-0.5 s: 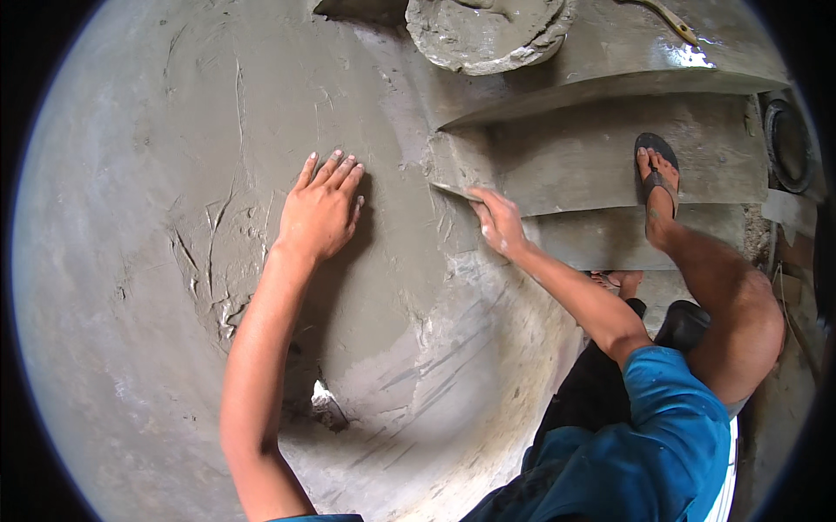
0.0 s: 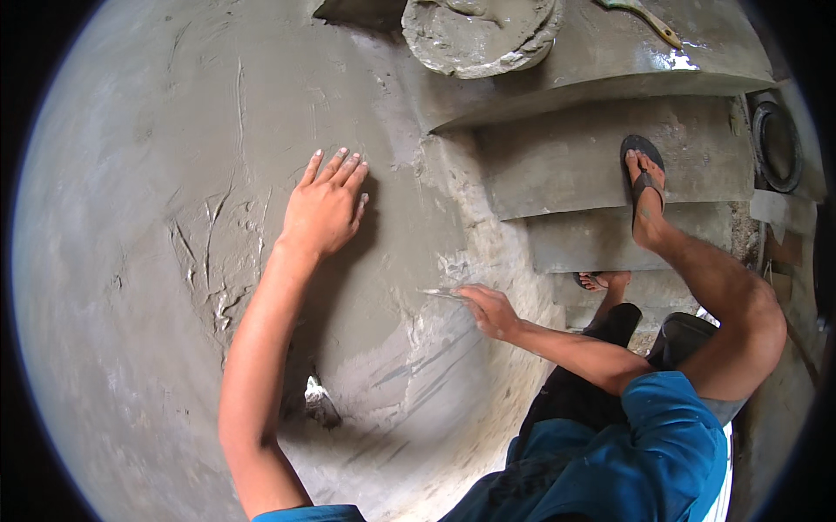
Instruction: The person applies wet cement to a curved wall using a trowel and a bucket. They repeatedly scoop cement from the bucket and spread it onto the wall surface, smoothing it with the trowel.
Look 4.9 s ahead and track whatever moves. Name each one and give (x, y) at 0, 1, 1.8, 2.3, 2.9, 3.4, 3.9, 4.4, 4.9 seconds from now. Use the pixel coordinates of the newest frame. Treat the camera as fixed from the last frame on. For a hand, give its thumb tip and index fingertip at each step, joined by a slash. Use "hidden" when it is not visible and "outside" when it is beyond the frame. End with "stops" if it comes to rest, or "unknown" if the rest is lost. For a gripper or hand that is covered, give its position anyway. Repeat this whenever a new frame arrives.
flat cement scraper with red grip: (444, 294) (479, 256) (511, 164) (469, 56) (478, 7) (480, 6) (475, 20) (464, 43) (491, 53)
left hand: (357, 198)/(362, 163) (388, 204)/(386, 171) (499, 236)/(509, 222) (511, 68)/(517, 68) (496, 14)/(498, 22) (492, 15)/(495, 21) (494, 32)/(489, 34) (486, 33)/(487, 45) (485, 62)/(477, 82)
right hand: (471, 298)/(457, 286) (486, 250)/(488, 243) (554, 179)/(544, 162) outside outside outside outside outside outside

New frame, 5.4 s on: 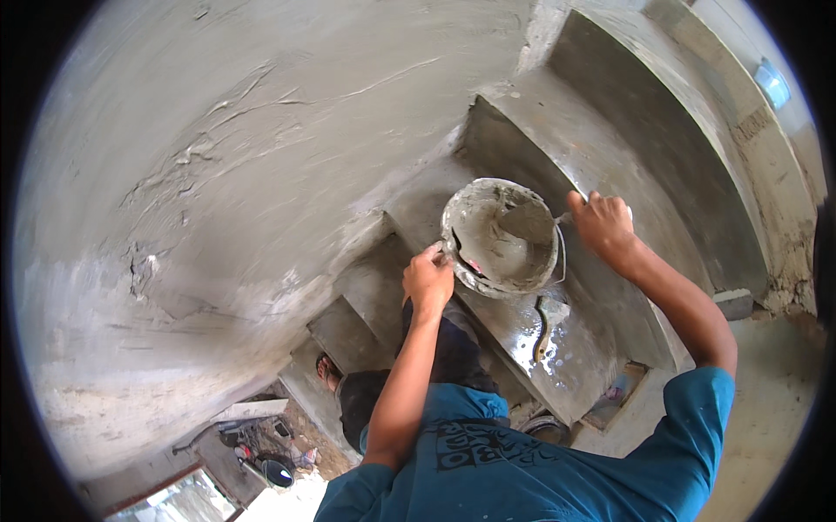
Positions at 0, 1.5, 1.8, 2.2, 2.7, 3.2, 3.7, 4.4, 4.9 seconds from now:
wooden-handled trowel: (533, 222) (524, 229) (512, 238) (506, 240) (527, 227) (545, 244) (410, 268) (197, 276) (214, 267)
left hand: (448, 258)/(438, 245) (450, 256)/(441, 245) (448, 256)/(438, 245) (450, 255)/(440, 243) (451, 256)/(441, 244) (444, 260)/(436, 246) (260, 295)/(251, 274) (131, 276)/(137, 258) (135, 276)/(139, 261)
right hand: (585, 224)/(586, 205) (554, 249)/(573, 240) (537, 256)/(558, 251) (529, 262)/(549, 259) (554, 267)/(564, 260) (562, 297)/(557, 293) (431, 342)/(431, 325) (180, 304)/(195, 300) (190, 273)/(221, 276)

